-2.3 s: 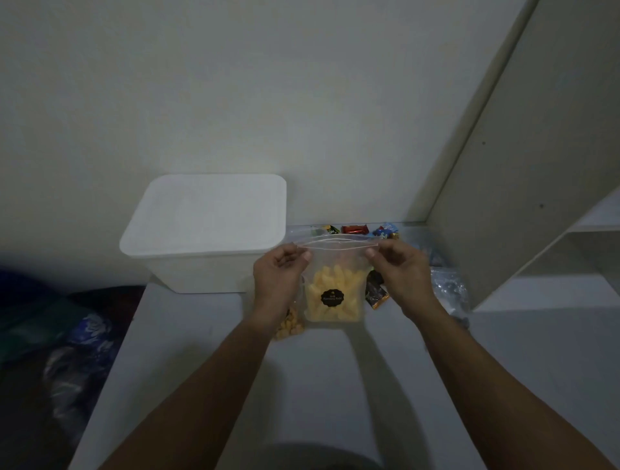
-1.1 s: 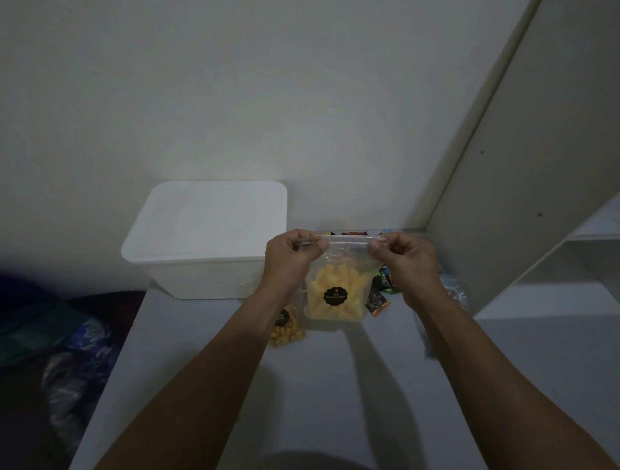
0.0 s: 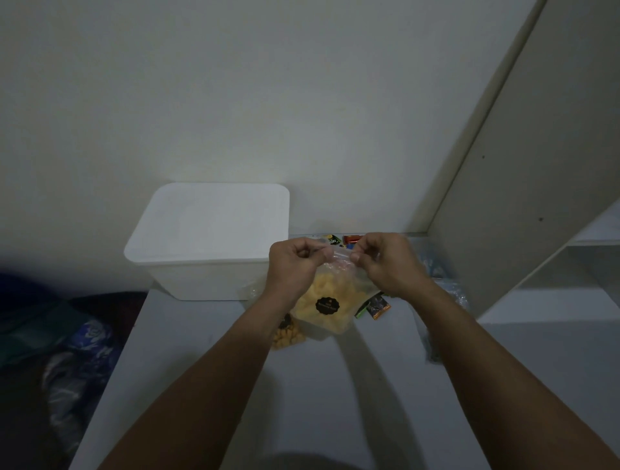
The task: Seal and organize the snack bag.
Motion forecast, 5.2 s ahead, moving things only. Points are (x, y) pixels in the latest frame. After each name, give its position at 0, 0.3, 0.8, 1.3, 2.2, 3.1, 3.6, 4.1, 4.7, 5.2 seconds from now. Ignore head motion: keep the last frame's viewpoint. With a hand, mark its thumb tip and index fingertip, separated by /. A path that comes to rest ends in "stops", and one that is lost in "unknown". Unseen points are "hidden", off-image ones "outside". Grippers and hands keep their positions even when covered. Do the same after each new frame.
zip bag of yellow snack sticks: (331, 294) (332, 294) (330, 299) (330, 296) (339, 284) (338, 298) (316, 304) (304, 327) (295, 333) (307, 334)
left hand: (331, 251)/(331, 248) (339, 252)/(338, 250) (347, 264)/(343, 256) (322, 248)/(320, 250) (331, 253)/(332, 260) (311, 266)/(312, 268) (306, 305)/(296, 285) (285, 328)/(284, 323) (282, 332)/(278, 327) (311, 286)/(307, 267)
right hand: (350, 254)/(353, 258) (348, 256)/(348, 260) (351, 262)/(356, 264) (365, 268)/(368, 264) (360, 265)/(361, 256) (366, 249)/(360, 261) (343, 277)/(339, 278) (329, 292)/(325, 293) (317, 300)/(314, 294) (357, 291)/(357, 286)

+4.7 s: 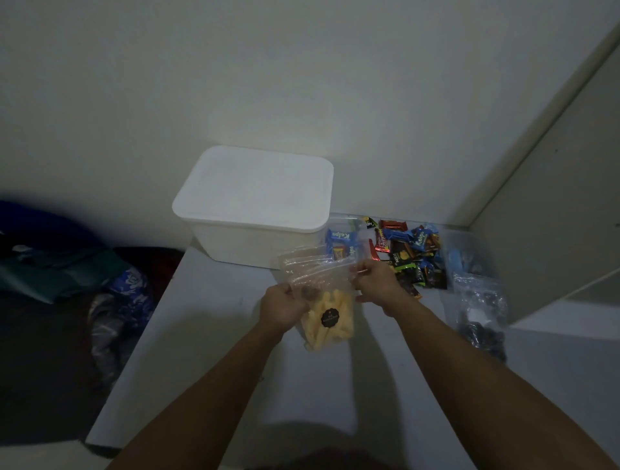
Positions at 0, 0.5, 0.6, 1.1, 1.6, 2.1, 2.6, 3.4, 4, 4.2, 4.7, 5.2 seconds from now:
zip bag of dark snacks: (481, 320) (481, 320) (481, 320) (481, 320) (475, 312) (455, 271) (421, 260) (406, 261) (404, 264) (401, 268) (394, 268) (402, 261)
left hand: (314, 303)/(310, 298) (349, 262)/(347, 243) (375, 263)/(375, 249) (473, 315)/(449, 293) (464, 307)/(457, 275) (420, 251)/(424, 247) (391, 224)/(393, 222) (400, 228)/(401, 223) (405, 233)/(412, 227) (397, 235)/(406, 228) (389, 231)/(395, 229) (391, 227)/(386, 222)
right hand: (350, 278)/(348, 272) (392, 275)/(392, 270) (413, 276)/(413, 272) (492, 315)/(505, 310) (492, 293)/(486, 287) (475, 258)/(471, 248) (450, 238)/(454, 237) (425, 229)/(427, 231) (415, 235)/(421, 239) (410, 237)/(417, 241) (414, 239)/(415, 238) (431, 240)/(433, 237)

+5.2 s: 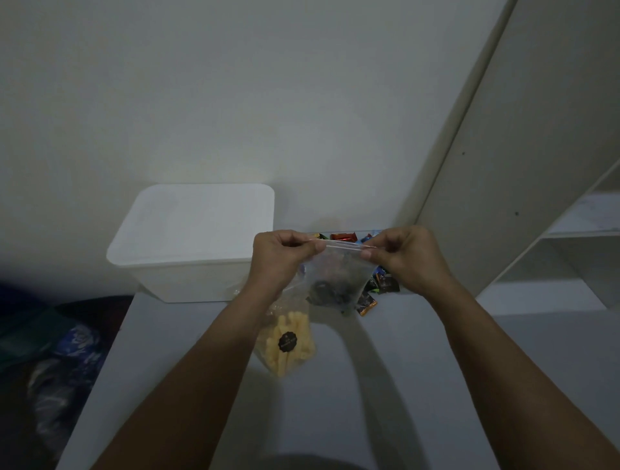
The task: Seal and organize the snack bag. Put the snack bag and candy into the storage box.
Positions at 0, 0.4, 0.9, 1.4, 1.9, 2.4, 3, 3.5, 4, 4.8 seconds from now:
zip bag of dark snacks: (337, 277) (341, 276) (345, 276) (349, 284) (322, 331) (300, 356) (301, 343) (299, 349) stops
left hand: (322, 245)/(317, 241) (325, 233)/(316, 260) (335, 257)/(339, 258) (327, 265)/(330, 266) (296, 334)/(295, 329) (287, 342)/(272, 321) (291, 325)/(269, 302) (294, 260)/(288, 248) (314, 252)/(310, 256) (168, 220)/(161, 212)
right hand: (361, 252)/(362, 249) (360, 248)/(361, 241) (354, 256)/(352, 258) (368, 243)/(368, 255) (336, 301)/(333, 303) (308, 323)/(305, 325) (313, 311)/(311, 301) (329, 277)/(325, 269) (331, 269)/(327, 268) (267, 236)/(272, 239)

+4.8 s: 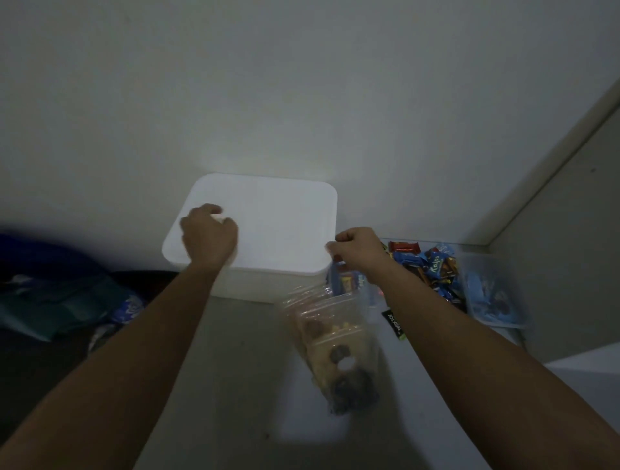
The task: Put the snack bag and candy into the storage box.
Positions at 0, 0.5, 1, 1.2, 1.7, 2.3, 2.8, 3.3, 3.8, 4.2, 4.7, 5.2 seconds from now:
zip bag of dark snacks: (349, 374) (349, 374) (349, 374) (349, 374) (349, 374) (349, 374) (349, 374) (349, 374) (352, 373) (361, 347) (357, 293) (316, 201)
zip bag of round nuts: (312, 328) (312, 328) (312, 328) (312, 328) (312, 328) (312, 328) (312, 328) (312, 328) (310, 338) (302, 328) (294, 282) (267, 197)
white storage box lid: (257, 222) (250, 214) (230, 201) (219, 229) (176, 328) (211, 386) stops
left hand: (225, 221)/(219, 210) (166, 223)/(161, 224) (140, 202)/(136, 208) (129, 203)/(129, 219) (83, 298)/(84, 315) (147, 365)/(126, 373) (176, 350)/(161, 343) (286, 313)/(288, 296) (301, 317)/(300, 310) (297, 309)/(305, 307) (276, 245)/(280, 252) (250, 165)/(253, 168)
right hand: (329, 247)/(333, 251) (327, 231)/(334, 232) (320, 237)/(317, 214) (292, 238)/(305, 243) (248, 330)/(256, 331) (278, 410)/(287, 390) (268, 374)/(269, 367) (343, 335)/(337, 310) (357, 342)/(349, 334) (366, 323)/(358, 322) (368, 260)/(359, 263) (330, 159)/(328, 162)

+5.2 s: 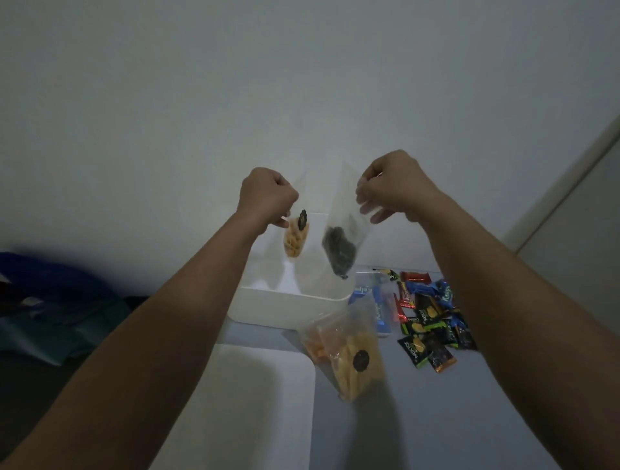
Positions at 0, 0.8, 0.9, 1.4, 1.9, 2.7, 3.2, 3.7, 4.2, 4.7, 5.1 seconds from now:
zip bag of yellow snack sticks: (354, 351) (354, 351) (354, 351) (354, 351) (368, 380) (341, 222) (317, 270) (326, 282) (330, 282) stops
zip bag of dark snacks: (343, 231) (333, 277) (333, 277) (333, 277) (333, 277) (333, 277) (333, 277) hidden hidden hidden hidden
zip bag of round nuts: (296, 226) (316, 275) stops
zip bag of orange snacks: (314, 343) (314, 343) (314, 343) (314, 343) (330, 341) (280, 247) (291, 279) (304, 289) (308, 291) (308, 289) (310, 286)
left hand: (291, 198)/(292, 200) (320, 250)/(325, 251) (320, 252)/(325, 251) (302, 280)/(297, 294) (316, 336)/(317, 331) (276, 213)/(280, 218) (284, 264)/(287, 266) (310, 271)/(309, 285) (313, 280)/(317, 283) (318, 257)/(322, 279) (310, 248)/(308, 270)
right hand: (363, 195)/(361, 197) (343, 231)/(344, 223) (346, 232)/(348, 220) (370, 302)/(362, 288) (381, 359)/(374, 352) (363, 189)/(363, 192) (325, 260)/(330, 240) (332, 269)/(339, 250) (335, 270)/(342, 250) (338, 270)/(341, 273) (339, 279)/(342, 280)

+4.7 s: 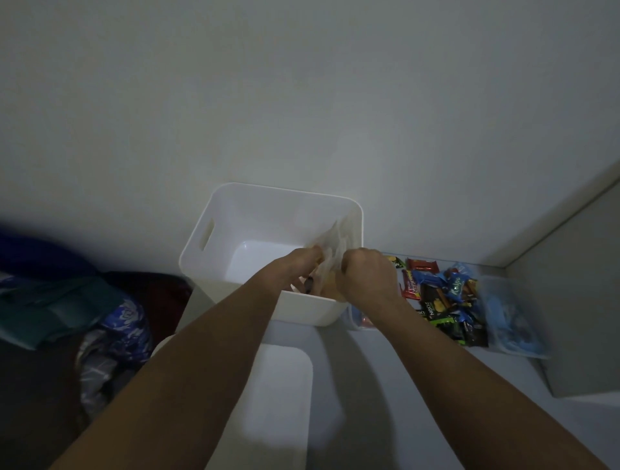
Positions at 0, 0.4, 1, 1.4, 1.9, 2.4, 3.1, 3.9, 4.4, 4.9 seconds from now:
clear tub of light blue candies: (513, 321) (513, 321) (513, 321) (513, 321) (513, 321) (503, 326) (456, 289) (374, 289) (418, 274) (371, 206)
clear tub of blue wafer packets: (363, 315) (363, 315) (363, 315) (363, 315) (363, 315) (363, 315) (363, 315) (399, 314) (426, 313) (372, 247)
left hand: (320, 248)/(325, 273) (313, 240)/(309, 263) (396, 287)/(390, 292) (417, 312)/(407, 316) (455, 319)/(443, 307) (504, 341)/(498, 337) (446, 295)/(444, 287) (375, 312)/(362, 312) (416, 287)/(420, 300) (352, 217)/(349, 224)
right hand: (344, 264)/(347, 267) (346, 277)/(349, 278) (442, 325)/(445, 332) (486, 352)/(489, 355) (503, 356)/(513, 328) (521, 359)/(538, 348) (498, 311)/(496, 303) (400, 310)/(397, 302) (455, 292)/(449, 281) (409, 225)/(404, 231)

